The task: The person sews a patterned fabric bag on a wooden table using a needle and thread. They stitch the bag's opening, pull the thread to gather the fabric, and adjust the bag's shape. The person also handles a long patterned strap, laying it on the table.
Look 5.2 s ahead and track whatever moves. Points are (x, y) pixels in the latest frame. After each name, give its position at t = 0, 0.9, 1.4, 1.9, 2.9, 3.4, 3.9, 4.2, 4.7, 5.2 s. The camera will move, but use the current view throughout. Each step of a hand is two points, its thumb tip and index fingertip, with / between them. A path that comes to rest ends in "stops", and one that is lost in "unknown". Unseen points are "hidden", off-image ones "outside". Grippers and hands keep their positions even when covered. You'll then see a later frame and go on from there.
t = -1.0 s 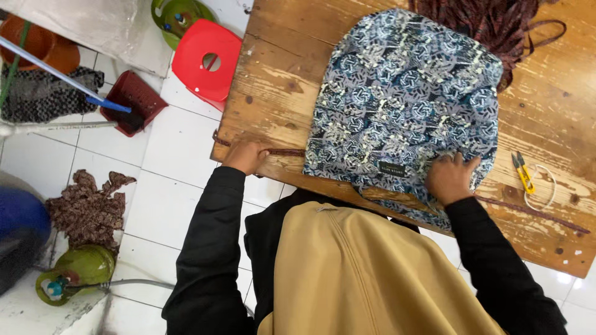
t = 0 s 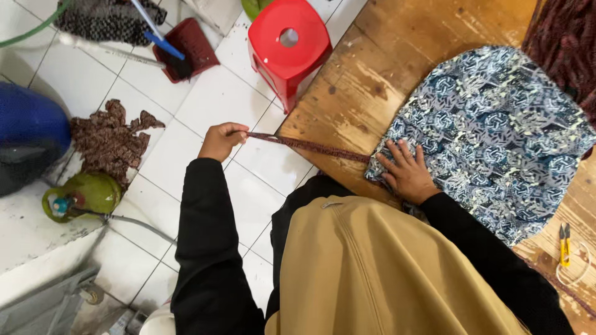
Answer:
long maroon patterned strap: (307, 146) (263, 104) (287, 123) (308, 142) (308, 141) (306, 138) (316, 140) (314, 122) (308, 123) (313, 113)
left hand: (246, 134)/(249, 131) (242, 116)/(236, 108) (255, 106)/(255, 107) (249, 111)/(252, 108) (246, 113)/(246, 100) (244, 109)/(236, 91) (287, 114)/(288, 127) (289, 97)/(291, 102) (275, 93)/(277, 97) (273, 82)/(271, 76)
right hand: (384, 178)/(378, 155) (263, 107)/(267, 109) (313, 122)/(308, 102) (395, 167)/(398, 148) (395, 171)/(397, 152) (394, 173)/(398, 151) (395, 170)/(400, 148) (396, 168)/(402, 146) (292, 97)/(291, 84) (280, 85)/(279, 84)

